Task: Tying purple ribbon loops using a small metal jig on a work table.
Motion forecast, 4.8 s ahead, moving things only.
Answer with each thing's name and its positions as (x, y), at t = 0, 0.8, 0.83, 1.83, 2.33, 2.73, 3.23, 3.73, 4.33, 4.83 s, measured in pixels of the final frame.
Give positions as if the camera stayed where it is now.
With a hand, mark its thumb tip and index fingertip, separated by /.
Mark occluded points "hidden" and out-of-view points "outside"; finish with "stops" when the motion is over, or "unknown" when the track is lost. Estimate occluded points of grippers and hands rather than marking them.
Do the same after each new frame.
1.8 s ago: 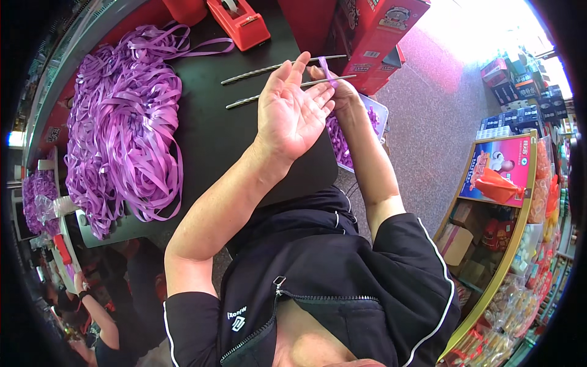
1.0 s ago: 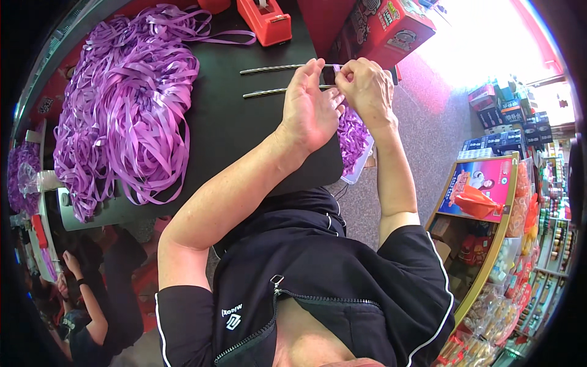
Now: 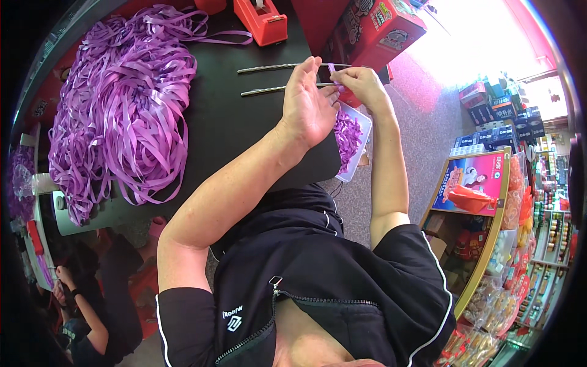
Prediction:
purple ribbon loop: hidden hidden hidden hidden hidden (156, 89) (169, 209) (404, 178) (347, 67) (330, 72)
left hand: (307, 59)/(321, 60) (307, 104)/(302, 80) (299, 107)/(293, 82) (261, 203)/(269, 187) (228, 196)/(222, 184) (228, 194)/(227, 185) (225, 197)/(224, 184) (216, 207)/(221, 199) (319, 66)/(319, 60) (333, 60)/(331, 55)
right hand: (335, 74)/(336, 79) (333, 65)/(326, 62) (329, 69)/(322, 64) (392, 79)/(388, 73) (165, 70)/(157, 65) (156, 87)/(160, 75) (213, 215)/(199, 207) (437, 124)/(430, 126) (353, 68)/(350, 67) (332, 76)/(330, 77)

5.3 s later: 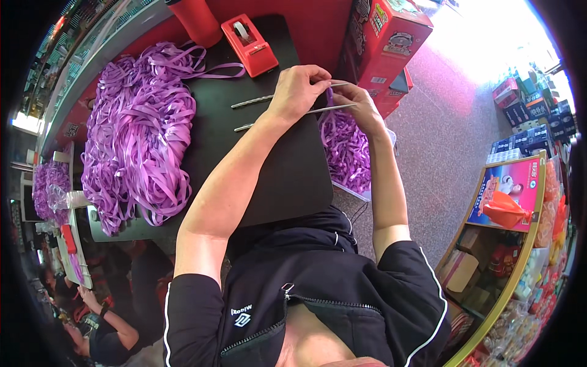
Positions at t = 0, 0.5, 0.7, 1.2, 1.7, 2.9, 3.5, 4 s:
purple ribbon loop: (330, 96) (329, 101) (327, 111) (327, 117) (326, 114) (327, 109) (327, 100) (329, 116)
right hand: (333, 95)/(328, 86) (327, 120)/(326, 115) (325, 139)/(324, 133) (328, 153)/(328, 152) (335, 136)/(335, 135) (329, 176)/(330, 174) (328, 109)/(321, 103) (330, 145)/(328, 143)

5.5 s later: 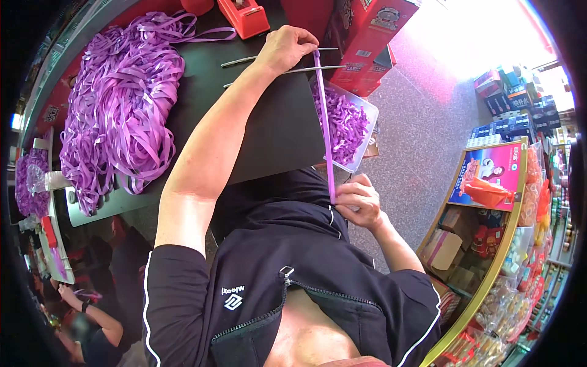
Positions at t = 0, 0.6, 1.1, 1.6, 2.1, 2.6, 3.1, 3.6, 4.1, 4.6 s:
purple ribbon loop: (326, 127) (330, 123) (352, 99) (319, 17) (314, 44) (320, 69) (321, 93) (328, 89) (321, 38) (318, 57)
right hand: (336, 207)/(337, 201) (340, 201)/(342, 190) (404, 162)/(398, 147) outside (333, 2)/(312, 1) (322, 73)/(313, 71) (352, 141)/(338, 131) (359, 144)/(345, 125) (359, 0)/outside (339, 18)/(322, 17)

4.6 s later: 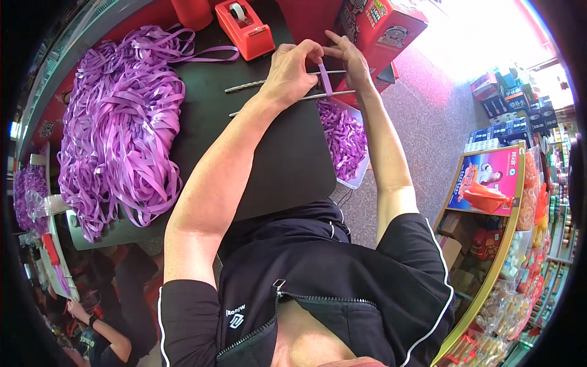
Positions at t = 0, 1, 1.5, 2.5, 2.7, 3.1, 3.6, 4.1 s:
purple ribbon loop: (325, 78) (328, 86) (328, 89) hidden hidden hidden (326, 92) hidden
piece of clear tape: hidden hidden hidden hidden (261, 9) (267, 13) (264, 28) (269, 28)
left hand: (312, 73)/(317, 55) (313, 71)/(323, 55) (330, 74)/(326, 78) (311, 56)/(342, 50) (312, 54)/(343, 61) (299, 55)/(325, 58) (297, 59)/(326, 56) (300, 61)/(329, 54)
right hand: (347, 36)/(328, 33) (366, 99)/(345, 99) (361, 85)/(346, 87) (261, 8)/(268, 17) (261, 6)/(266, 11) (274, 7)/(278, 15) (276, 25)/(277, 34) (273, 30)/(276, 38)

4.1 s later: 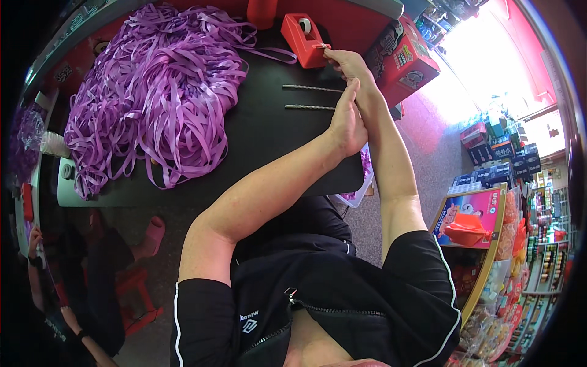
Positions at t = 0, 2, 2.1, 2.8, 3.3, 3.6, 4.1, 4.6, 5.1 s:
piece of clear tape: (321, 48) hidden hidden (355, 105) (352, 106) hidden hidden hidden hidden
left hand: (353, 79)/(370, 80) (364, 98)/(363, 99) (364, 98)/(364, 99) unknown
right hand: (325, 50)/(323, 58) (380, 98)/(369, 97) (378, 99)/(370, 98) (360, 102)/(361, 107) (358, 105)/(364, 105) (365, 109)/(354, 108) (353, 116)/(343, 106) (353, 110)/(341, 103) (360, 105)/(353, 106)

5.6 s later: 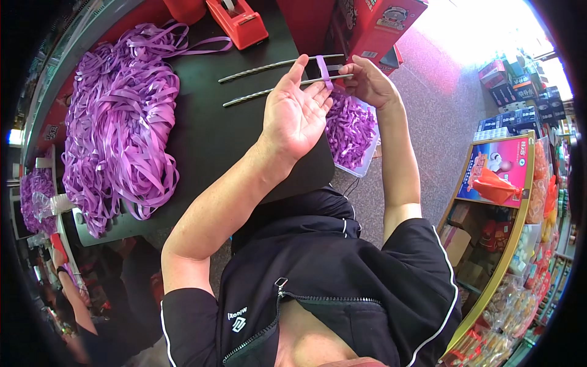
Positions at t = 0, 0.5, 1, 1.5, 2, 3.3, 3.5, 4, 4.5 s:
right hand: (350, 61)/(341, 71) (332, 71)/(325, 72) (316, 68)/(313, 73) (348, 59)/(348, 64) (325, 65)/(333, 66) (329, 64)/(326, 71) (347, 45)/(346, 47) (320, 63)/(314, 57) (372, 94)/(376, 87)

